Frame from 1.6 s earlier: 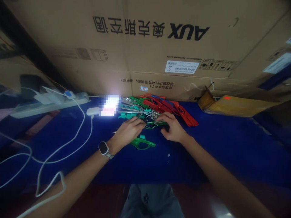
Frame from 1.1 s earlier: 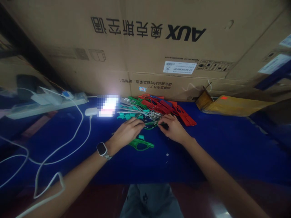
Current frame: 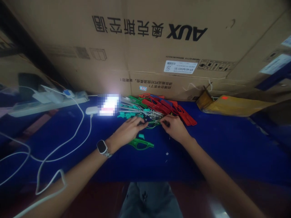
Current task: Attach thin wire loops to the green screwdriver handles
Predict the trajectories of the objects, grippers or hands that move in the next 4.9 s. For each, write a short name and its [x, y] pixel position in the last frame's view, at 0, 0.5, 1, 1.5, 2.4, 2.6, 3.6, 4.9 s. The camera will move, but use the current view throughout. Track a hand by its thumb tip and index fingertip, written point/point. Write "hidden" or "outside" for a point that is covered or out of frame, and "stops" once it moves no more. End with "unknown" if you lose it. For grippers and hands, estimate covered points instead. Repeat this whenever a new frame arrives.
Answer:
left hand: [137, 128]/[149, 125] [138, 128]/[150, 125] [138, 128]/[149, 125] [137, 126]/[148, 124] [137, 126]/[147, 124] [139, 127]/[146, 124] [151, 121]/[153, 123] [153, 122]/[153, 124]

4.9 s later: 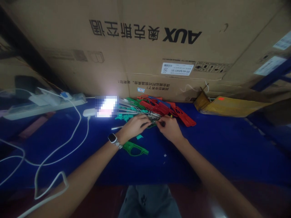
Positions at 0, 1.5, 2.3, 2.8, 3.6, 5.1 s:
green plastic handle with wires: [154, 124] [150, 125] [152, 124] [161, 126] [156, 127] [150, 127]
left hand: [151, 124]/[151, 125] [142, 126]/[151, 124] [142, 125]/[149, 125] [143, 125]/[152, 121] [133, 107]/[132, 112] [140, 108]/[141, 108]
right hand: [157, 122]/[158, 125] [154, 128]/[151, 126] [155, 127]/[151, 123] [152, 126]/[154, 125] [149, 122]/[150, 126] [144, 123]/[146, 125]

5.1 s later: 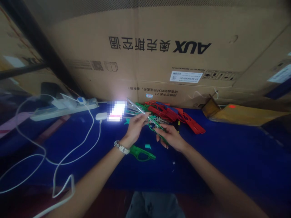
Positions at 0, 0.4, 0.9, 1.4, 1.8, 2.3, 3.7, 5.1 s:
green plastic handle with wires: [159, 133] [158, 132] [158, 132] [158, 132] [159, 132] [159, 132] [157, 133] [165, 142]
silver metal tube: [137, 108] [139, 108] [139, 107] [138, 108] [138, 107] [138, 108] [138, 106] [145, 112]
left hand: [150, 114]/[151, 113] [150, 115]/[150, 115] [151, 115]/[151, 115] [150, 114]/[148, 117] [149, 113]/[151, 114] [149, 113]/[150, 113] [149, 113]/[147, 116] [157, 119]/[153, 123]
right hand: [154, 128]/[155, 131] [154, 129]/[155, 131] [153, 129]/[155, 131] [153, 130]/[155, 132] [154, 129]/[155, 131] [153, 129]/[155, 131] [151, 132]/[151, 131] [154, 122]/[155, 130]

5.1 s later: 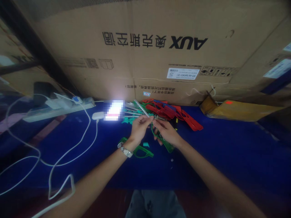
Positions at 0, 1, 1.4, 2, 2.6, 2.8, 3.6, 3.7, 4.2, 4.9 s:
green plastic handle with wires: [163, 139] [158, 133] [160, 135] [164, 137] [165, 137] [165, 136] [156, 131] [156, 132] stops
silver metal tube: [142, 110] [141, 110] [141, 108] [141, 107] [150, 106] [151, 105] [145, 102] [146, 102] [144, 103] [149, 105]
small teal plastic piece: [146, 145] [146, 145] [146, 145] [146, 145] [148, 141] [147, 130] stops
left hand: [155, 117]/[151, 121] [152, 113]/[150, 116] [152, 113]/[152, 114] [153, 113]/[153, 116] [149, 143]/[150, 140] [149, 133]/[150, 132] [131, 123]/[131, 121] [132, 125]/[131, 122] [134, 125]/[133, 123] [135, 123]/[134, 122]

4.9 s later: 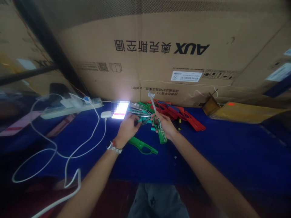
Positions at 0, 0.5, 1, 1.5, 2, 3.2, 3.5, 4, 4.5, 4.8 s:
green plastic handle with wires: [161, 132] [159, 132] [157, 134] stops
small teal plastic piece: [140, 121] [151, 119] [153, 120] [153, 121] [154, 123] [151, 123] [152, 122] [152, 123] stops
left hand: [140, 122]/[139, 121] [153, 120]/[151, 119] [154, 119]/[152, 121] [152, 118]/[151, 119] [154, 123]/[154, 124] [149, 126]/[151, 123] [149, 125]/[150, 123] [150, 126]/[151, 125] [151, 128]/[153, 124] [151, 128]/[154, 124]

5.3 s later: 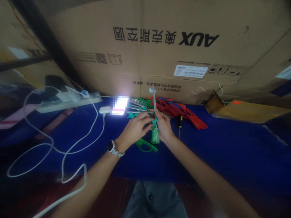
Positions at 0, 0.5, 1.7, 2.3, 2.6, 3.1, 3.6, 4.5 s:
green plastic handle with wires: [156, 132] [156, 132] [159, 132] [162, 131] [163, 132] [158, 134] stops
small teal plastic piece: [155, 122] [154, 123] [152, 116] [150, 118] [152, 124] hidden hidden hidden
left hand: [153, 125]/[155, 121] [152, 125]/[155, 122] [151, 119]/[152, 117] [150, 122]/[149, 121] [150, 128]/[152, 126] [159, 129]/[157, 126] [156, 128]/[156, 126] [151, 114]/[149, 116]

